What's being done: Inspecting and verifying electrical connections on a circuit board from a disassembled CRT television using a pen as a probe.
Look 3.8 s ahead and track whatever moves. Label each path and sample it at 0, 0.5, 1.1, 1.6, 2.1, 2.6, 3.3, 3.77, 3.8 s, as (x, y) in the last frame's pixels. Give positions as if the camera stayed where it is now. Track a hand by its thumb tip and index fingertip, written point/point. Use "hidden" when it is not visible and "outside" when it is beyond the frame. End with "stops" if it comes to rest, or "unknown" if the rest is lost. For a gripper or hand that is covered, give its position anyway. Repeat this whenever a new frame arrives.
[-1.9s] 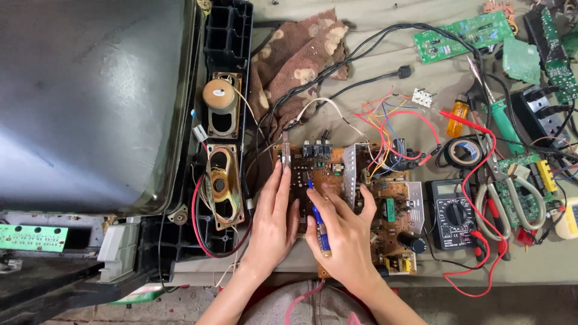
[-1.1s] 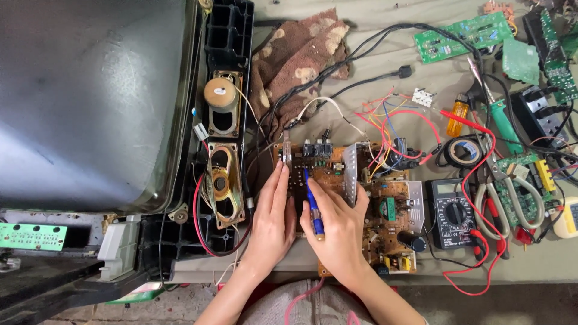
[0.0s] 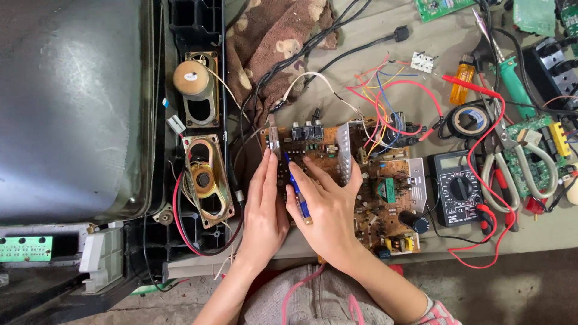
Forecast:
blue pen-like probe: (296, 188) (297, 189) (322, 211) (325, 201) (324, 204) (323, 196) stops
left hand: (276, 190)/(275, 154) (275, 190)/(276, 154) (280, 196)/(273, 158) (282, 193)/(275, 157) stops
right hand: (290, 184)/(287, 165) (290, 186)/(287, 165) (313, 211)/(314, 189) (322, 193)/(320, 183) (319, 195)/(317, 183) (319, 191)/(318, 178) stops

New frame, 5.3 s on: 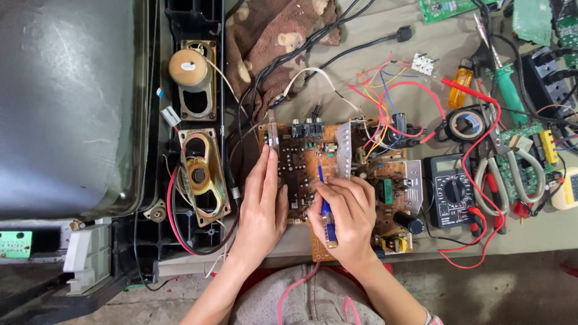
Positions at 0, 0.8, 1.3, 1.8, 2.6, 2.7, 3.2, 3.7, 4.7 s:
blue pen-like probe: (325, 204) (324, 202) (326, 204) (327, 200) (327, 202) (327, 201) (328, 202) (332, 199) (321, 184)
right hand: (319, 190)/(314, 183) (318, 189)/(313, 182) (319, 190)/(315, 183) (320, 187)/(316, 181) (322, 188)/(317, 181) (321, 187)/(317, 180) (322, 189)/(318, 182) (324, 196)/(328, 182) (317, 187)/(310, 170)

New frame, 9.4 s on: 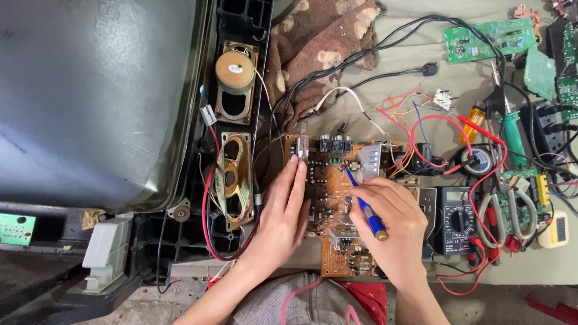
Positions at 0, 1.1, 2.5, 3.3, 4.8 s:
blue pen-like probe: (363, 203) (366, 206) (363, 215) (367, 212) (353, 213)
right hand: (354, 206)/(354, 189) (356, 212)/(355, 194) (357, 206)/(362, 200) (360, 207)/(368, 196) (346, 203)/(353, 199)

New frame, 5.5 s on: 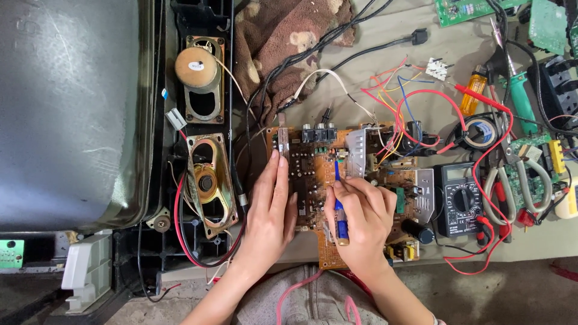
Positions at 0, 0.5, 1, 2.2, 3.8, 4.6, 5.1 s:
blue pen-like probe: (339, 201) (342, 209) (341, 209) (339, 211) (339, 212) (338, 265) outside
right hand: (331, 191)/(334, 186) (335, 197)/(339, 201) (334, 197)/(338, 199) (333, 198)/(337, 202) (332, 199)/(335, 205) (321, 254)/(320, 251) outside

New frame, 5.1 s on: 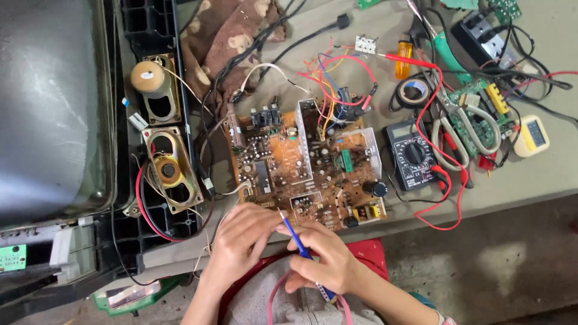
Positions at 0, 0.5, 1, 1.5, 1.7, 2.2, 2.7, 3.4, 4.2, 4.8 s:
blue pen-like probe: (306, 255) (323, 264) (337, 270) (346, 272) (341, 273) (316, 258) (315, 243) (305, 224) (299, 186) (302, 187)
left hand: (274, 228)/(282, 218) (295, 243)/(307, 222) (311, 246)/(313, 234) (308, 256)/(315, 251) (301, 256)/(310, 252) (258, 207)/(256, 201) (257, 209)/(257, 202) (242, 194)/(244, 183) (252, 192)/(249, 184) (252, 193)/(250, 185)
right hand: (280, 289)/(298, 261) (297, 280)/(314, 266) (313, 285)/(325, 272) (332, 287)/(327, 277) (327, 289)/(321, 278) (298, 255)/(304, 252) (302, 239)/(308, 226) (291, 214)/(286, 207) (281, 182)/(284, 179) (284, 183)/(283, 180)

